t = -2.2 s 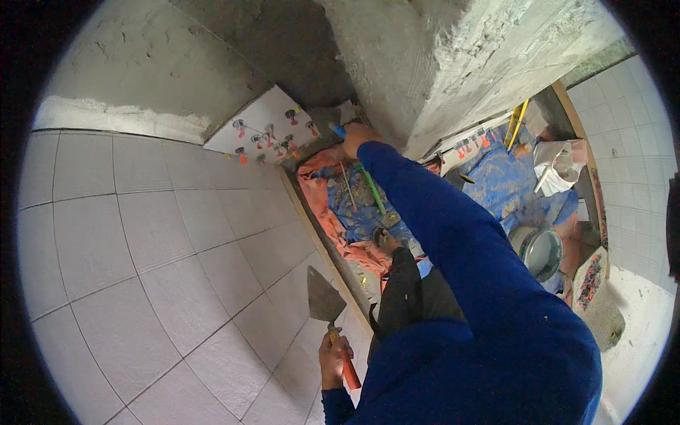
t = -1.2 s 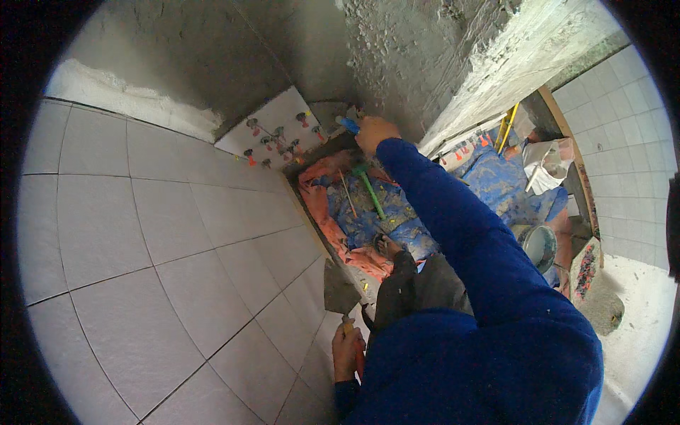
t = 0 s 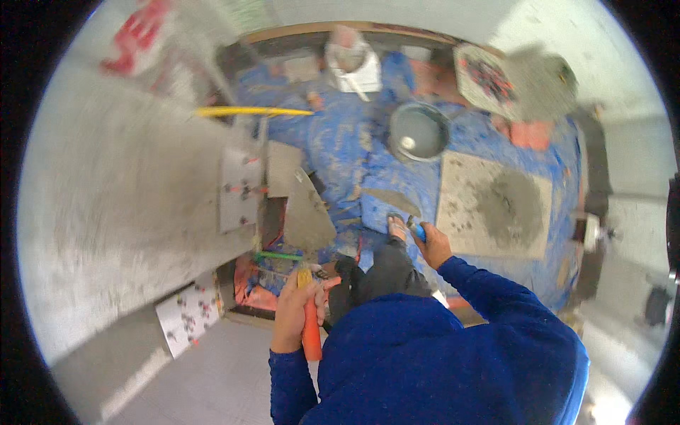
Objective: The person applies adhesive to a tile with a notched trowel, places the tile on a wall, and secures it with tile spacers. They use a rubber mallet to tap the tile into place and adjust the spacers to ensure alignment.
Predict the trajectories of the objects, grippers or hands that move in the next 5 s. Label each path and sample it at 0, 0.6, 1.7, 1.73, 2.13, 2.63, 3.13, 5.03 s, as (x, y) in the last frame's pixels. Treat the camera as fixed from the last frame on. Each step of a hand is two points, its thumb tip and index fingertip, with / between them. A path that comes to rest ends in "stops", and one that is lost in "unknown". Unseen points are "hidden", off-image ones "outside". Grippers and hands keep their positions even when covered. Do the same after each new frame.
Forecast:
pointed trowel with orange handle: (307, 255) (425, 203) (453, 196) (453, 196) (453, 196) hidden hidden hidden
trowel with blue handle: (407, 216) (518, 221) (477, 217) (477, 217) hidden hidden hidden hidden
green rubber mallet: (273, 255) (273, 255) (273, 255) (273, 255) (273, 255) (273, 255) (270, 250) (189, 273)
left hand: (312, 281)/(316, 271) (458, 217)/(450, 216) (329, 303)/(320, 301) (328, 307)/(320, 307) (317, 342)/(316, 346) (289, 319)/(299, 323) (281, 298)/(284, 302) (273, 300)/(281, 302)
right hand: (412, 240)/(415, 225) (495, 242)/(500, 242) (409, 272)/(409, 264) (406, 271)/(405, 263) (348, 287)/(348, 282) (319, 271)/(322, 263) (296, 257)/(290, 246) (211, 285)/(198, 277)

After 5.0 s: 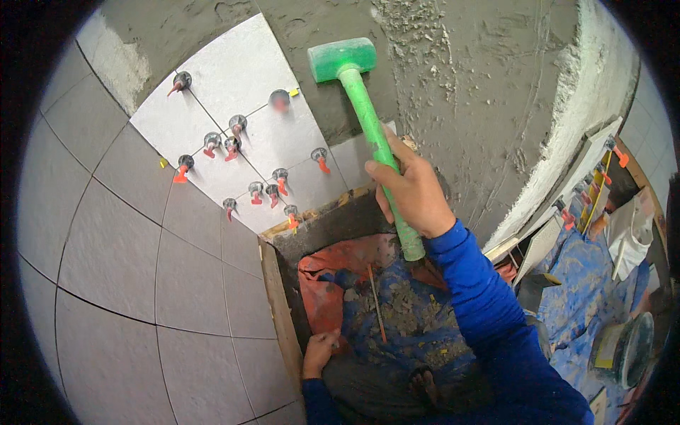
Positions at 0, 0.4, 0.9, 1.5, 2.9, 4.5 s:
green rubber mallet: (363, 112) (352, 113) (350, 113) (353, 108) (390, 325) hidden
left hand: (337, 330)/(337, 344) (339, 328)/(338, 340) (340, 327)/(341, 341) (340, 326)/(342, 338) (341, 326)/(342, 337) (460, 265)/(445, 236)
right hand: (368, 172)/(371, 130) (366, 172)/(366, 131) (363, 172)/(365, 134) (366, 166)/(368, 127) (418, 348)/(426, 341) unknown

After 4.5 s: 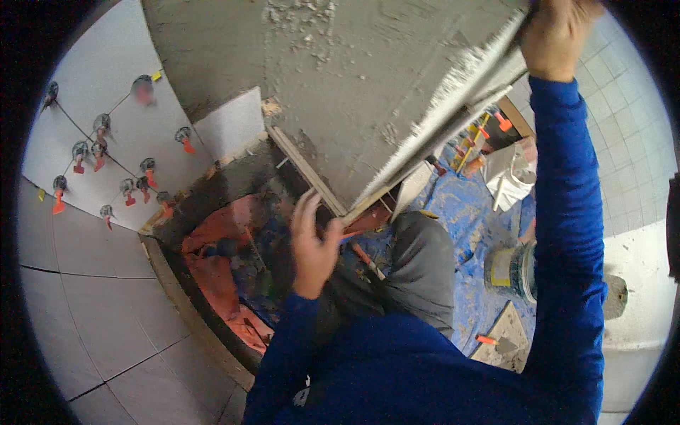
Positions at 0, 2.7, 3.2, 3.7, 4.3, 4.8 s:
left hand: (336, 223)/(317, 199) (389, 324)/(377, 332) (413, 312)/(401, 315) (385, 281)/(377, 276) (385, 288)/(379, 281) (396, 297)/(393, 286)

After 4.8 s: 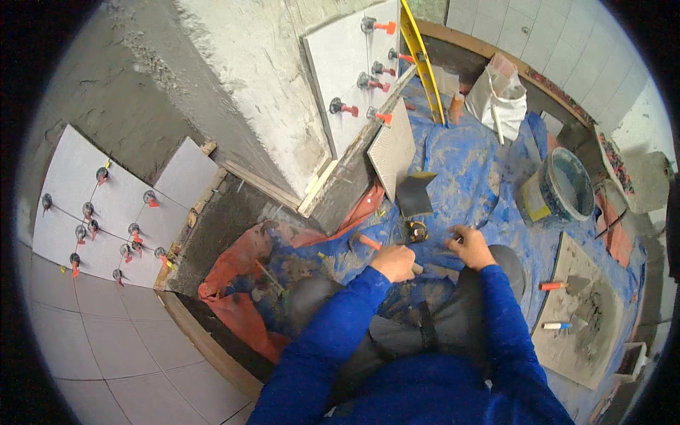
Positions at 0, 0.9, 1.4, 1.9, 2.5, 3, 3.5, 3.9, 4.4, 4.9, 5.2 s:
square light grey tile: hidden hidden hidden hidden hidden hidden hidden outside (509, 420) (571, 318) (522, 192)
left hand: (414, 274)/(409, 263) (413, 254)/(411, 249) (416, 257)/(409, 250) (412, 258)/(410, 253) (419, 258)/(410, 251) (413, 260)/(404, 254) (382, 252)/(383, 244) (384, 253)/(382, 245) (399, 265)/(395, 256) (509, 298)/(516, 264) (499, 232)/(498, 207)

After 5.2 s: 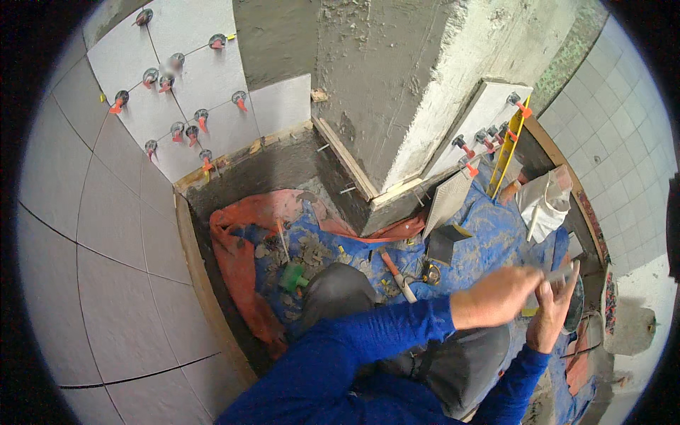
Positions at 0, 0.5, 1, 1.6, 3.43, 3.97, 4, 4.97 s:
square light grey tile: (552, 278) (415, 184) (348, 126) (342, 122) (334, 128) (337, 125) stops
left hand: (526, 299)/(534, 281) (381, 168)/(378, 145) (365, 171)/(335, 135) (365, 154)/(335, 126) (349, 164)/(331, 133) (353, 162)/(333, 132) stops
right hand: (549, 286)/(575, 263) (445, 221)/(453, 211) (361, 139)/(367, 130) (361, 138)/(363, 121) (486, 312)/(489, 310) (488, 303)/(495, 298) (490, 297)/(498, 290) (494, 99)/(489, 79)

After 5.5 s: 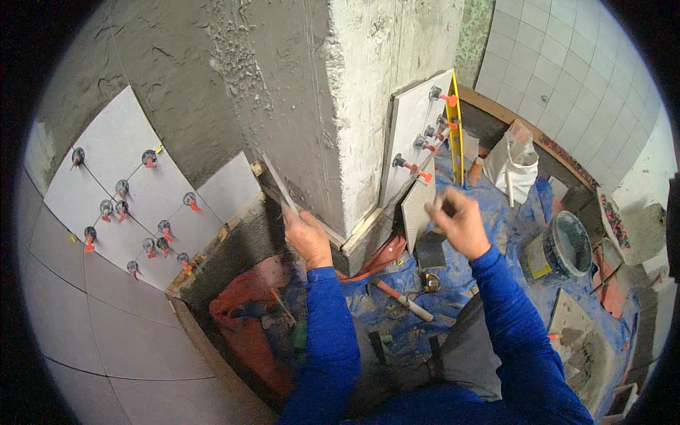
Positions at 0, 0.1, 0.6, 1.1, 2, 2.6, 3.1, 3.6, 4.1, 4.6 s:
square light grey tile: (280, 188) (272, 190) (284, 272) (509, 241) (567, 250) (497, 240) (514, 215) (577, 173) (601, 156) (598, 105)
left hand: (301, 211)/(281, 200) (285, 213)/(269, 206) (262, 314)/(239, 294) (313, 183)/(277, 170) (318, 142)/(264, 128) (248, 152)/(196, 150) (499, 231)/(487, 224) (570, 155)/(568, 159) (609, 134)/(600, 139) (590, 81)/(587, 86)
right hand: (429, 209)/(439, 210) (413, 233)/(423, 233) (327, 302)/(301, 279) (528, 271)/(530, 247) (584, 270)/(579, 264) (517, 243)/(502, 242) (537, 220)/(517, 218) (539, 255)/(556, 241) (533, 260)/(551, 243) (532, 262)/(550, 243)

